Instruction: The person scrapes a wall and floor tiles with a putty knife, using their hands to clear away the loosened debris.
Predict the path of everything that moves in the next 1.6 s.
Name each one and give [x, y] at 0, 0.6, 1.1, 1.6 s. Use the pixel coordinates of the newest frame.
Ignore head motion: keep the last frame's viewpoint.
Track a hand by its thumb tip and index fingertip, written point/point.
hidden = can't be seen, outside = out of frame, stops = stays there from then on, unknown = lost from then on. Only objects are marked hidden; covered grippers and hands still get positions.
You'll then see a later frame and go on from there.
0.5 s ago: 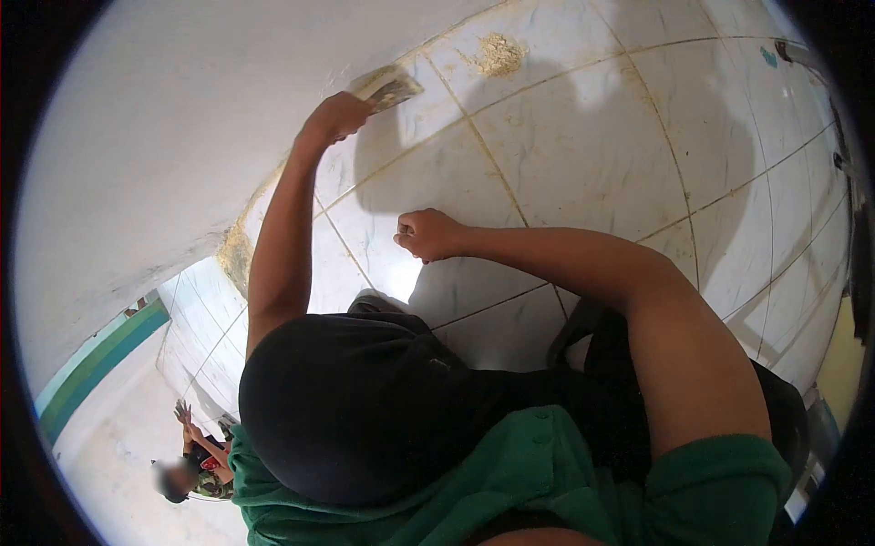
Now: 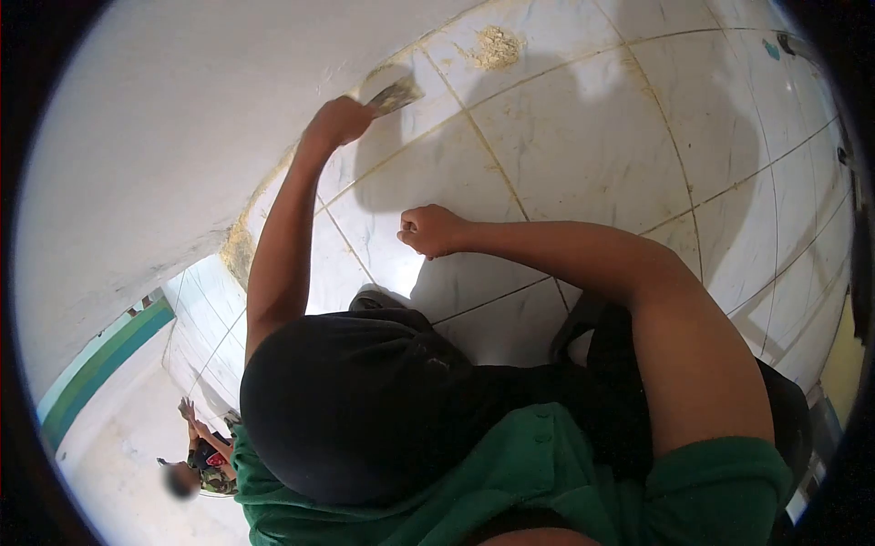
putty knife with dark handle: [376, 105] [378, 94] [503, 94] [433, 88]
left hand: [379, 107]/[361, 124] [374, 100]/[370, 116] [498, 96]/[480, 106] [428, 94]/[419, 104]
right hand: [401, 237]/[411, 237] [641, 248]/[644, 223] [607, 135]/[616, 126] [598, 121]/[603, 103]

